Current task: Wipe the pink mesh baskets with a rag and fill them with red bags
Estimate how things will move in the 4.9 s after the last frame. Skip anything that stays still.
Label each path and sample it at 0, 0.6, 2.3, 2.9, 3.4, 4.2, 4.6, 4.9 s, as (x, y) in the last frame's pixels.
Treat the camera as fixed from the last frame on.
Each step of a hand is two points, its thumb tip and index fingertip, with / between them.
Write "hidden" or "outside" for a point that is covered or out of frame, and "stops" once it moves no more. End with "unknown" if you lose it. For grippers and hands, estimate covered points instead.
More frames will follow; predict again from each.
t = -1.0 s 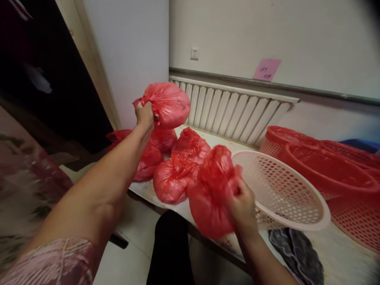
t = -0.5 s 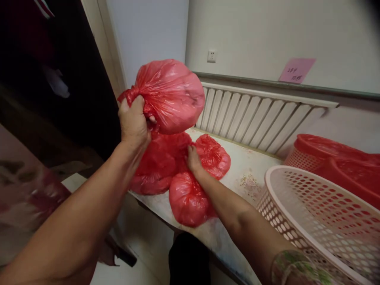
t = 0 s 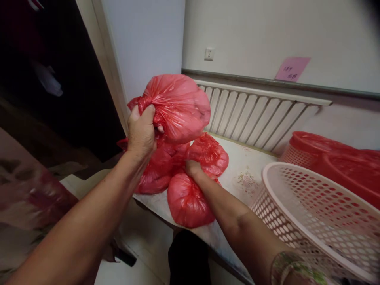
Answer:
filled red plastic bag: (177, 108) outside (221, 115) (189, 126) (196, 121) stops
empty red plastic liner bag: (172, 158) (181, 166) stops
pink mesh basket: (318, 222) (318, 222) (228, 113) (194, 126) (198, 121) stops
pink mesh basket: (350, 182) (350, 182) (350, 182) (350, 182) (350, 182) (320, 189) (278, 205) (285, 208)
empty red plastic liner bag: (351, 173) (351, 173) (351, 173) (351, 173) (351, 173) (344, 175) (294, 199) (301, 209)
left hand: (155, 107)/(153, 108) (312, 121)/(302, 122) unknown
right hand: (181, 165)/(183, 162) outside/(315, 274) (236, 111)/(238, 112) (198, 123)/(198, 120) (227, 137)/(224, 132) (379, 202)/(371, 205) outside/(360, 275) outside/(353, 265)

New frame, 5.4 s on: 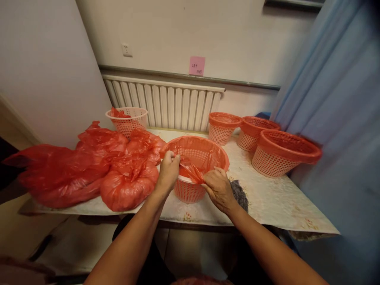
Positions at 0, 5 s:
pink mesh basket: (194, 169) (182, 169)
empty red plastic liner bag: (194, 161) (102, 172)
left hand: (180, 156)/(177, 161) (110, 165)/(109, 163)
right hand: (201, 184)/(199, 183) (122, 191)/(123, 174)

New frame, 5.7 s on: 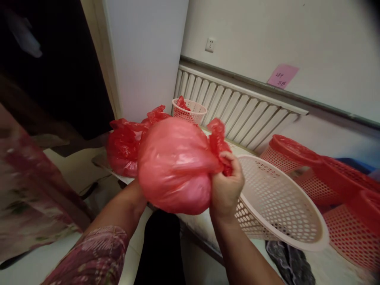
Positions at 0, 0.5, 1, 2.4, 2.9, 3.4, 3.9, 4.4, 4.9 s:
pink mesh basket: (276, 202) (276, 202) (276, 202) (220, 126) (223, 128) stops
empty red plastic liner bag: (170, 163) (175, 168) (176, 170) (174, 170) (175, 168) (175, 168) (182, 169) (199, 182) (199, 182)
filled red plastic bag: (178, 166) (320, 147) (261, 192) (218, 124) (222, 125) stops
pink mesh basket: (288, 157) (288, 157) (288, 157) (288, 157) (285, 154) (284, 166) (267, 194) (266, 208) (267, 207)
empty red plastic liner bag: (293, 148) (293, 148) (293, 148) (293, 148) (293, 145) (292, 157) (273, 182) (268, 195) (266, 195)
right hand: (214, 163)/(217, 154) outside (277, 194)/(271, 178) (228, 127)/(230, 129) (298, 150)/(298, 149) (288, 165)/(287, 167) (306, 219)/(301, 223) (304, 247)/(297, 252) (284, 253)/(285, 245)

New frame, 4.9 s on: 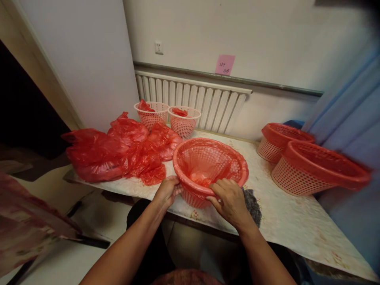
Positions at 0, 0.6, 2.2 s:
pink mesh basket: (208, 172) (205, 172) (179, 180)
left hand: (183, 181)/(183, 178) (177, 170)/(174, 167) (194, 168)/(196, 170)
right hand: (206, 195)/(210, 191) (203, 199)/(207, 186) (226, 133)/(222, 133)

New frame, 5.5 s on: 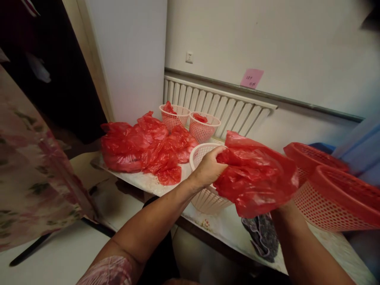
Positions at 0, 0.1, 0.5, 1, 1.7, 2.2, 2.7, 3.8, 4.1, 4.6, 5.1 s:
pink mesh basket: (209, 184) (209, 184) (223, 167) (219, 152) (218, 156) (218, 156) (218, 156) (218, 156) (217, 155) (202, 139) (180, 132)
empty red plastic liner bag: (256, 176) (241, 169) (178, 157) (167, 165) stops
filled red plastic bag: (182, 143) (182, 143) (182, 143) (182, 143) (182, 147) (184, 126) (235, 123) (224, 155) (221, 151) (204, 136) (179, 127)
left hand: (242, 167)/(237, 155) (226, 159)/(221, 149) (170, 164)/(173, 159) (169, 171)/(170, 166) stops

